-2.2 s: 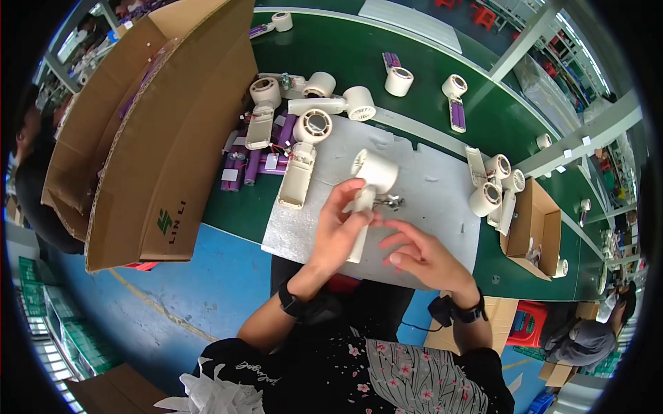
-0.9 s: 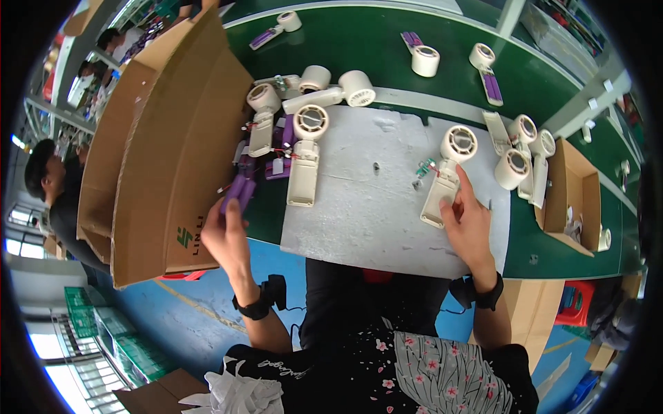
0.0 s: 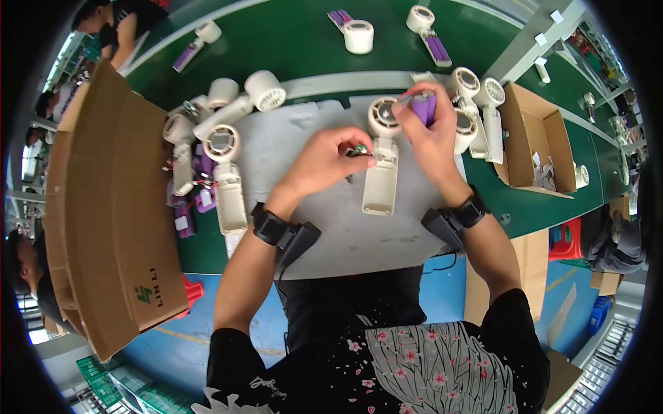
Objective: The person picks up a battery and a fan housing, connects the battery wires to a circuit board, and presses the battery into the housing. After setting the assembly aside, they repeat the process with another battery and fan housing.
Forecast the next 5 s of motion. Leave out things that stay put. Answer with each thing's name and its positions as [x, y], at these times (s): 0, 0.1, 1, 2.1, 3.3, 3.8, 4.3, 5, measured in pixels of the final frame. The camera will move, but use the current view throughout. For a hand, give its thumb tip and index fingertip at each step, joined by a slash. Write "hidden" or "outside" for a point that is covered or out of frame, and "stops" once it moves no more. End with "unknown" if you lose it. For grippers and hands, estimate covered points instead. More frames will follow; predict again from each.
purple battery pack: [422, 108] [422, 110] [402, 119] [380, 156] [388, 152] stops
small green circuit board: [358, 151] [355, 158] [346, 148] [342, 155] [345, 156] [346, 159] [346, 156] [346, 151]
left hand: [372, 159]/[368, 149] [372, 168]/[367, 162] [360, 160]/[354, 151] [350, 161]/[352, 144] [351, 168]/[355, 157] [357, 150]/[355, 153] [353, 149]/[354, 152] [350, 157]/[353, 149]
right hand: [385, 108]/[397, 93] [390, 105]/[407, 87] [387, 115]/[392, 104] [368, 159]/[367, 149] [373, 164]/[366, 155] [372, 155]/[363, 145] [366, 160]/[362, 151] [365, 158]/[360, 151]

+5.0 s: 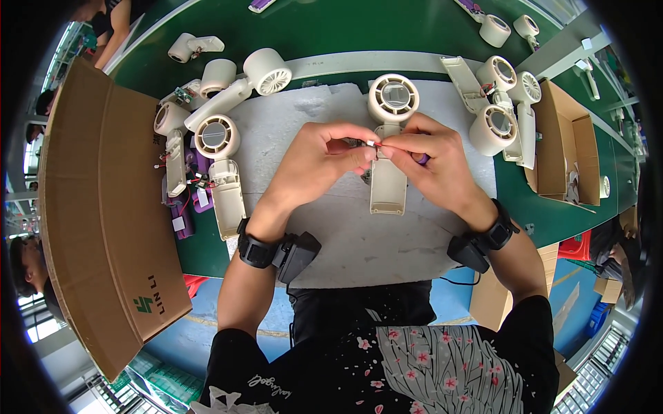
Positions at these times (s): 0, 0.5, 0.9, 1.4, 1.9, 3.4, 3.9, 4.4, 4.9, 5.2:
small green circuit board: [367, 145] [363, 136] [365, 136] [369, 134] [381, 138] [393, 139] [395, 141] [394, 142] [396, 143] [394, 138]
left hand: [372, 153]/[376, 142] [367, 158]/[374, 125] [368, 158]/[373, 126] [370, 156]/[374, 124] [369, 154]/[383, 121] unknown

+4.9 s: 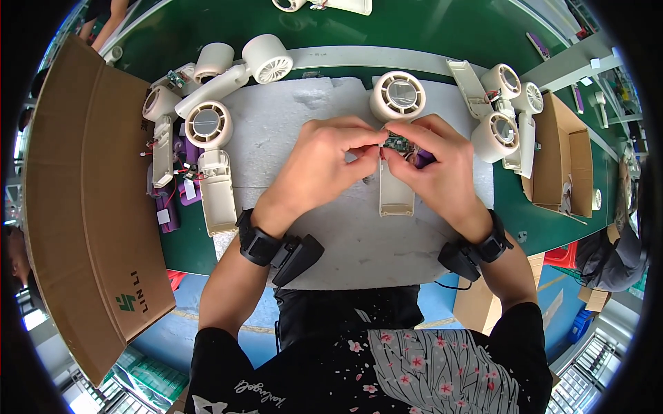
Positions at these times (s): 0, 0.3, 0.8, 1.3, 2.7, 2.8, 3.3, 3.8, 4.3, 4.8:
white fan housing: [397, 143] [397, 143] [396, 143] [394, 141] [398, 145] [397, 148] [396, 147] [409, 147] [402, 147] [396, 167]
purple battery pack: [424, 158] [428, 153] [429, 153] [430, 157] [431, 157] [434, 168] [441, 176] [441, 176] [441, 176] hidden
small green circuit board: [398, 143] [396, 137] [394, 140] [393, 147] [408, 155] [410, 155] [411, 149] [425, 146] [418, 143] hidden
white fan housing: [321, 4] [321, 4] [321, 4] [321, 4] [321, 4] [321, 4] [321, 4] [432, 2] [160, 169] [171, 209]
left hand: [370, 153]/[382, 136] [379, 156]/[391, 127] [381, 158]/[391, 126] [380, 163]/[390, 131] [391, 153]/[412, 140] [395, 152]/[414, 141] [399, 153]/[418, 141] [419, 157]/[428, 143] [413, 156]/[424, 139] [404, 168]/[413, 147]
right hand: [392, 152]/[391, 125] [394, 145]/[396, 120] [401, 142]/[406, 131] [402, 153]/[403, 140] [407, 161]/[418, 152] [417, 181]/[424, 160] [480, 70]/[470, 40] [456, 9]/[463, 9] [196, 113]/[217, 101] [150, 190]/[146, 171]

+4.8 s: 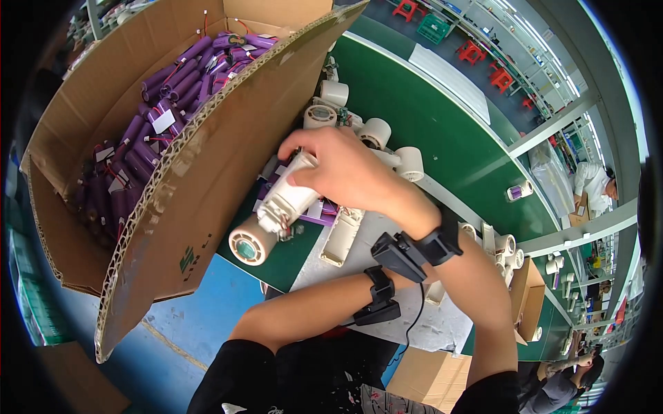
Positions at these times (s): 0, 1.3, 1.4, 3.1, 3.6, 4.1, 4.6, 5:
white fan housing: [445, 271] [442, 255] [441, 253] [441, 253] [440, 253] [442, 253] stops
left hand: [439, 274]/[450, 264] [433, 260]/[446, 254] [431, 259]/[445, 253] [431, 262]/[445, 254] [430, 260]/[443, 253] [434, 259]/[447, 252] stops
right hand: [293, 182]/[290, 161] [449, 290]/[459, 268] [448, 287]/[457, 266] [454, 288]/[456, 288] [454, 287]/[455, 286] [454, 287]/[457, 288] [456, 288]/[458, 286] [527, 292]/[525, 291]

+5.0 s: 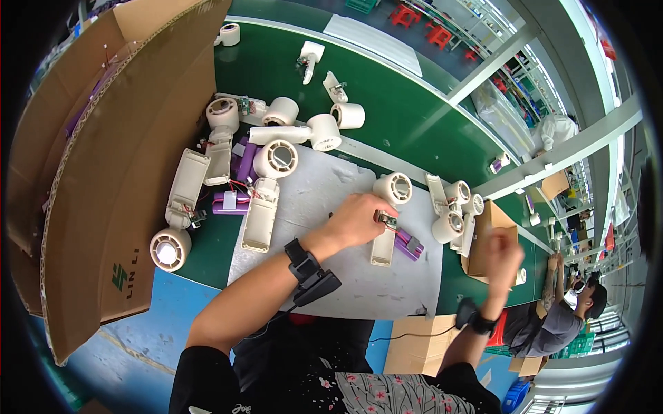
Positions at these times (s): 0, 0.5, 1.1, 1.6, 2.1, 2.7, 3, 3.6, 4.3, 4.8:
white fan housing: [388, 218] [387, 218] [390, 220] [396, 222] [394, 223] [393, 220] [391, 220] [382, 218] [375, 218] [369, 216]
small green circuit board: [387, 219] [387, 219] [392, 222] [399, 224] [400, 224] [396, 220] [393, 221] [381, 218] [374, 219] [369, 218]
white fan housing: [342, 103] [342, 103] [354, 109] [358, 79] [367, 95] [391, 106] [360, 140] [444, 206] [434, 207] [438, 213]
white fan housing: [310, 60] [310, 60] [310, 60] [310, 60] [333, 72] [347, 76] [290, 91] [449, 162] [415, 188] [417, 188]
left hand: [380, 224]/[393, 214] [381, 224]/[395, 216] [383, 225]/[397, 220] [391, 228]/[402, 223] [392, 228]/[401, 221] [389, 226]/[400, 219] [386, 224]/[399, 218] [376, 224]/[390, 214] [364, 226]/[379, 215] [359, 225]/[374, 214]
right hand: [495, 236]/[492, 236] [491, 188]/[493, 194] [373, 140]/[363, 114] [368, 93]/[368, 77] [358, 89]/[378, 74] [397, 99]/[388, 88] [384, 113]/[364, 96] [454, 181]/[448, 165] [415, 196]/[431, 182] [393, 242]/[397, 213]

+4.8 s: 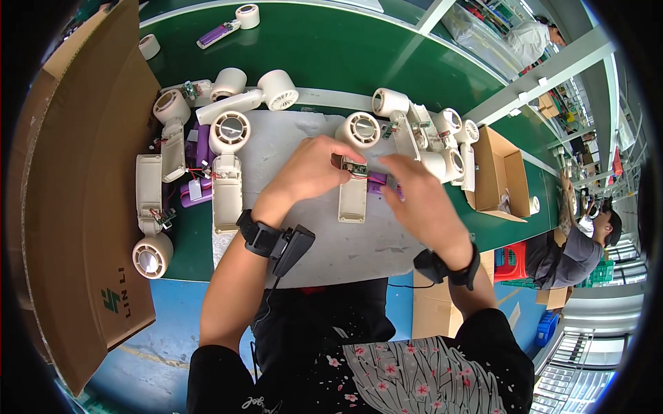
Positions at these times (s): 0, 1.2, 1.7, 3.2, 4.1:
purple battery pack: [380, 183] [398, 204] [382, 212] [371, 202] [370, 199]
small green circuit board: [355, 168] [364, 170] [368, 172] hidden hidden
left hand: [346, 178]/[360, 162] [368, 179]/[373, 165] [364, 176]/[372, 168] stops
right hand: [386, 190]/[384, 156] [404, 241]/[383, 175] [384, 242]/[379, 181] [376, 232]/[372, 192] [376, 228]/[373, 192]

